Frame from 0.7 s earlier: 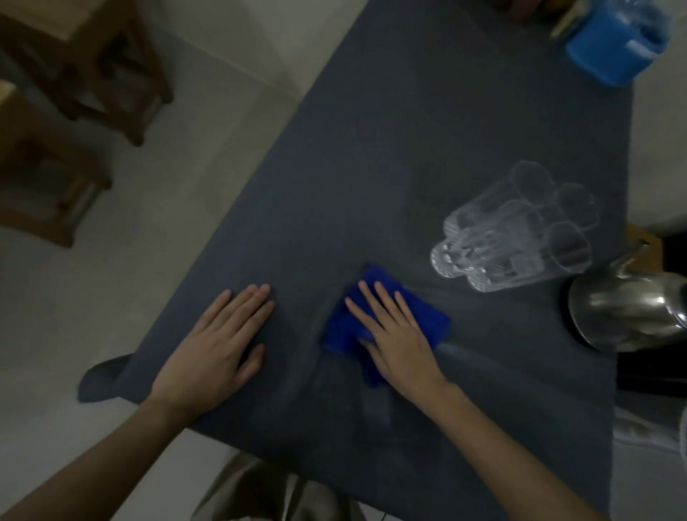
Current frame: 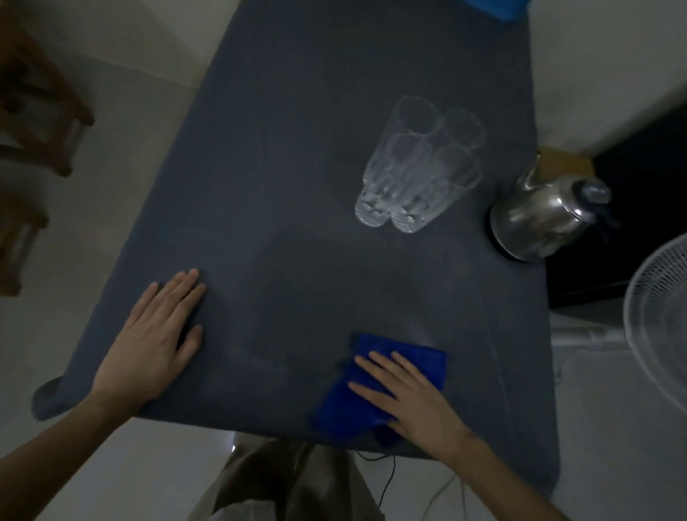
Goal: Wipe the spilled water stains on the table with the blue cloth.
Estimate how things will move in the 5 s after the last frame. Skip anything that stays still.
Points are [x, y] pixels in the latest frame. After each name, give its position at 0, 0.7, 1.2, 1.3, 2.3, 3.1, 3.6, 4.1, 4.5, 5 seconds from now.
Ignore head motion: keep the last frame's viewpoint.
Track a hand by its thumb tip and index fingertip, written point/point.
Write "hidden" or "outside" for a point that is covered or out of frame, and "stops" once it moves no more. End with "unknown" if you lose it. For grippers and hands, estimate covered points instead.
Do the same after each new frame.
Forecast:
blue cloth: [381, 387] [398, 363] [313, 329] [346, 342] [288, 272] [454, 366] [348, 323] [351, 342] [485, 373] [270, 334]
right hand: [382, 423]/[351, 375] [371, 386]/[362, 344] [289, 351]/[278, 312] [339, 371]/[321, 328] [265, 284]/[254, 248] [440, 384]/[433, 342] [321, 352]/[311, 309] [337, 374]/[321, 325] [470, 384]/[472, 344] [259, 357]/[229, 329]

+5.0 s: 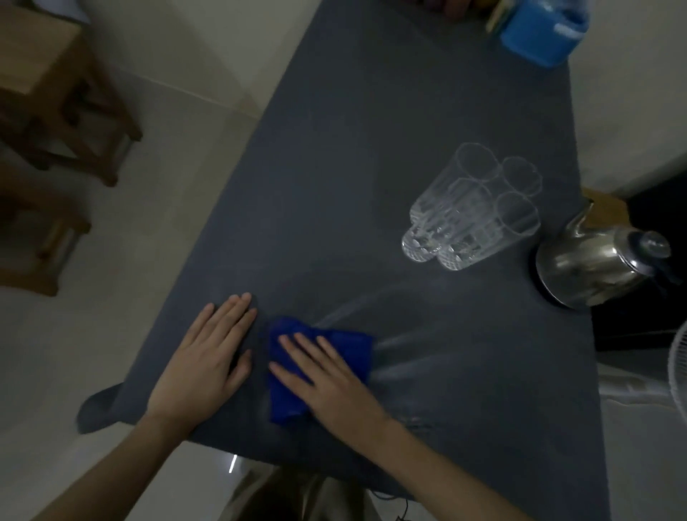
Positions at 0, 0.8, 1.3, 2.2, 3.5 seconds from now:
blue cloth: [316, 364] [538, 379] [325, 299] [360, 341] [444, 428]
left hand: [252, 348]/[251, 307] [248, 347]/[249, 312] [249, 347]/[250, 309] [251, 345]/[252, 308] [392, 387]/[383, 350]
right hand: [303, 387]/[277, 356] [510, 373]/[519, 354] [299, 320]/[294, 283] [351, 379]/[329, 337] [452, 465]/[429, 426]

